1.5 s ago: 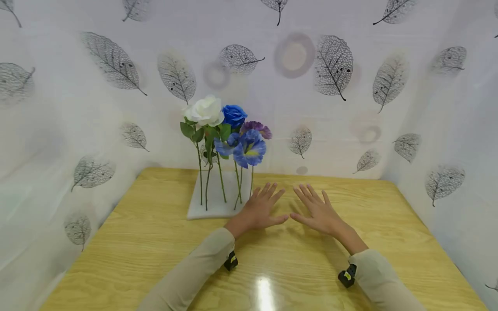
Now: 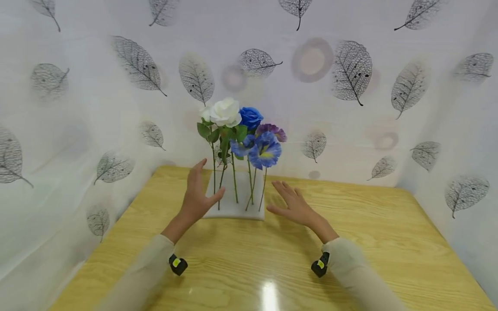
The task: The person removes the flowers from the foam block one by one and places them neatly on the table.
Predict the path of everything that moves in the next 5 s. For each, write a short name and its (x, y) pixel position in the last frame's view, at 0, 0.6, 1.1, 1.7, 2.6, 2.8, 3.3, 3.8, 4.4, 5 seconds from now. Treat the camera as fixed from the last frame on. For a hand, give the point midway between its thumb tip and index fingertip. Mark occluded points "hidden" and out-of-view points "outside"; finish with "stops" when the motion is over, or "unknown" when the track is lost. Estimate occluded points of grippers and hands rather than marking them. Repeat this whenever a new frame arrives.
white foam block with flowers: (234, 194) (234, 194) (236, 194) (262, 198) (296, 200) stops
small white rose: (213, 151) (213, 151) (215, 151) (244, 154) (279, 154) stops
red flower with green leaves: (225, 164) (224, 164) (227, 164) (256, 168) (294, 168) stops
left hand: (215, 174) (211, 200) (213, 202) (238, 205) (271, 206) (272, 206) (272, 202) (274, 183) (278, 186) (279, 190)
right hand: (271, 194) (255, 202) (259, 204) (285, 209) (317, 210) stops

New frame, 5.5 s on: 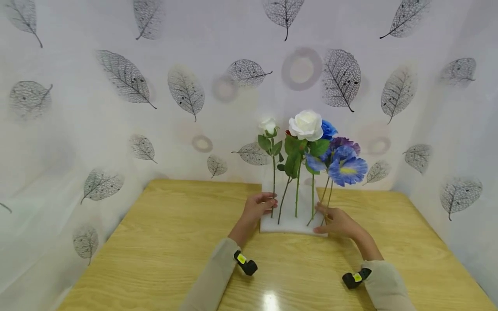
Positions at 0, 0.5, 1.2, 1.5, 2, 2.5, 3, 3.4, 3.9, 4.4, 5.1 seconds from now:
small white rose: (274, 162) (275, 161) (276, 162) (276, 162) (272, 159) (268, 150) (248, 140) (229, 142) (198, 159) (175, 176) (154, 193)
left hand: (275, 199) (276, 198) (276, 199) (276, 199) (274, 195) (268, 188) (252, 178) (227, 181) (190, 194) (164, 209) (139, 223)

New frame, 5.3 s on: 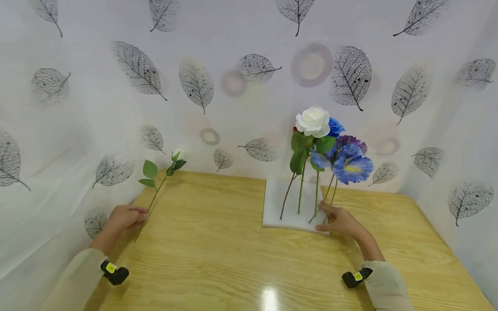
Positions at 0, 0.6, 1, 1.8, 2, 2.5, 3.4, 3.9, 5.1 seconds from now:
small white rose: (160, 185) (158, 193) stops

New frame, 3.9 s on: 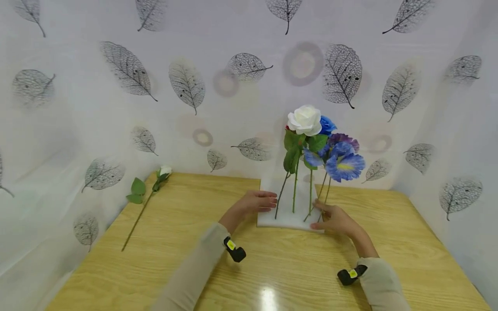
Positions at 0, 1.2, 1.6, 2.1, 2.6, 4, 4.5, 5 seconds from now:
left hand: (274, 198) (280, 208) stops

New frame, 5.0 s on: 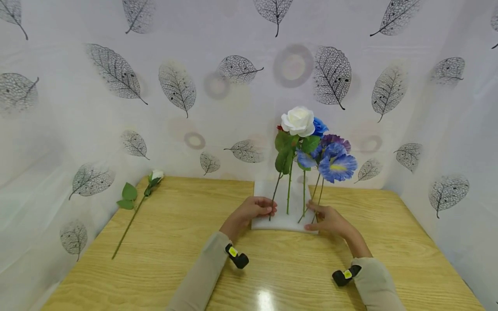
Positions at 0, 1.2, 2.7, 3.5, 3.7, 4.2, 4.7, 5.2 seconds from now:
red flower with green leaves: (280, 172) (278, 166) (262, 172) (233, 172) (226, 174) (199, 174) (177, 177) (165, 184)
left hand: (274, 208) (272, 203) (253, 209) (221, 209) (213, 210) (186, 212) (168, 216) (157, 221)

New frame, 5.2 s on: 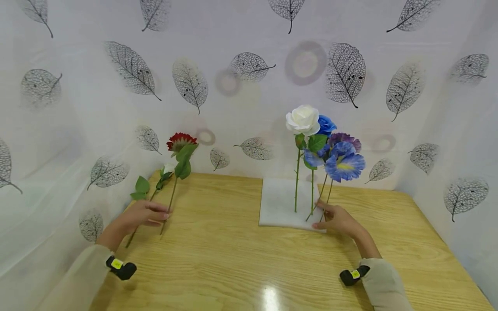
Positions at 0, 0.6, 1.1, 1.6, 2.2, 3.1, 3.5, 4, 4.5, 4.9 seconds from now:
red flower with green leaves: (177, 178) (171, 186) (169, 191) (169, 195) (169, 197) (169, 198) (168, 198) (171, 194) stops
left hand: (169, 213) (158, 219) (154, 224) (152, 224) (151, 225) (151, 224) (151, 223) (151, 219) (164, 201) (194, 191)

